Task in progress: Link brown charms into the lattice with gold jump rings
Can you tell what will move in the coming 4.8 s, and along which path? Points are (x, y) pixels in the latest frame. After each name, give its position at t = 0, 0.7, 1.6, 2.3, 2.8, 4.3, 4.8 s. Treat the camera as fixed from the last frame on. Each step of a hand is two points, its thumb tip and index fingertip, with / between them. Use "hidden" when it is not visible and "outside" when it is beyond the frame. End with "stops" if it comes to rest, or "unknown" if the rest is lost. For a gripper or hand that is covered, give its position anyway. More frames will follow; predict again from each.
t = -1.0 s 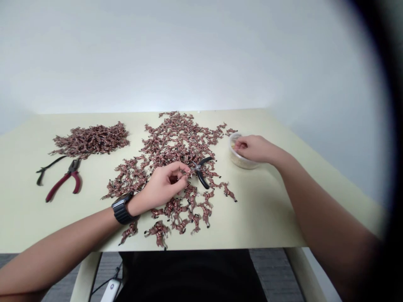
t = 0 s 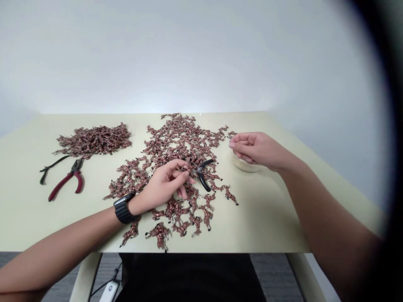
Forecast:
gold jump ring: (230, 146) (199, 174) (197, 171) (194, 172) (196, 175) (194, 174) (192, 172)
left hand: (189, 174)/(189, 168) (190, 177)/(191, 167) (195, 176)/(195, 172) (195, 182)/(193, 175) (196, 179)/(195, 179) (194, 178)/(194, 176) (194, 179)/(192, 176)
right hand: (230, 148)/(231, 151) (201, 178)/(206, 184) (201, 174)/(202, 175) (198, 173)/(200, 177) (202, 178)/(201, 179) (200, 178)/(197, 180) (194, 172)/(197, 175)

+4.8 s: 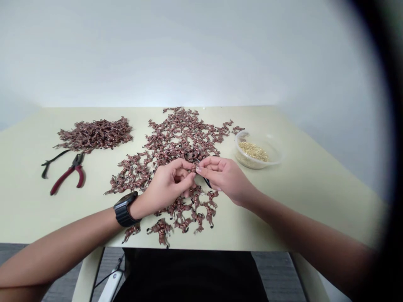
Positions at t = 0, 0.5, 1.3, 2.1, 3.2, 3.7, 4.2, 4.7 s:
right hand: (196, 169)/(200, 172) (201, 176)/(198, 178) (198, 170)/(201, 174) (200, 172)/(205, 180) (200, 173)/(204, 182) (200, 180)/(207, 185) (200, 182)/(207, 188) (199, 177)/(205, 187)

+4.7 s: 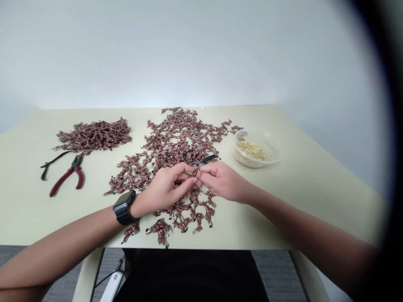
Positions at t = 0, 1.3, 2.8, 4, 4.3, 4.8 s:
brown charm: (195, 174) (190, 172) (192, 168) stops
gold jump ring: hidden hidden hidden hidden (241, 136) (208, 157)
left hand: (196, 182)/(197, 177) (190, 169)/(190, 176) (192, 172)/(195, 169) (191, 169)/(192, 169) (190, 169)/(191, 170) (193, 170)/(196, 171)
right hand: (198, 177)/(204, 187) (198, 176)/(198, 176) (196, 168)/(195, 176) unknown

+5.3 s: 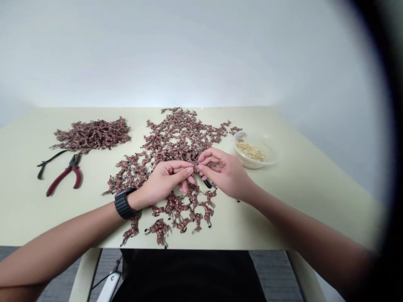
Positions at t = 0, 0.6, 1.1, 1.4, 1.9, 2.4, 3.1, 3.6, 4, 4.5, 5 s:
left hand: (194, 170)/(199, 171) (193, 171)/(194, 168) (195, 174)/(195, 170) (193, 177)/(195, 171) (193, 180)/(195, 175) (195, 179)/(195, 171) (194, 182)/(194, 173) (196, 177)/(194, 175) stops
right hand: (200, 168)/(200, 165) (200, 170)/(198, 173) (199, 172)/(198, 175) (201, 172)/(200, 178) (199, 172)/(201, 178) (196, 170)/(200, 175) (198, 170)/(199, 175) (201, 176)/(199, 182) (195, 174)/(199, 179) (200, 176)/(197, 177) (194, 171)/(198, 176)

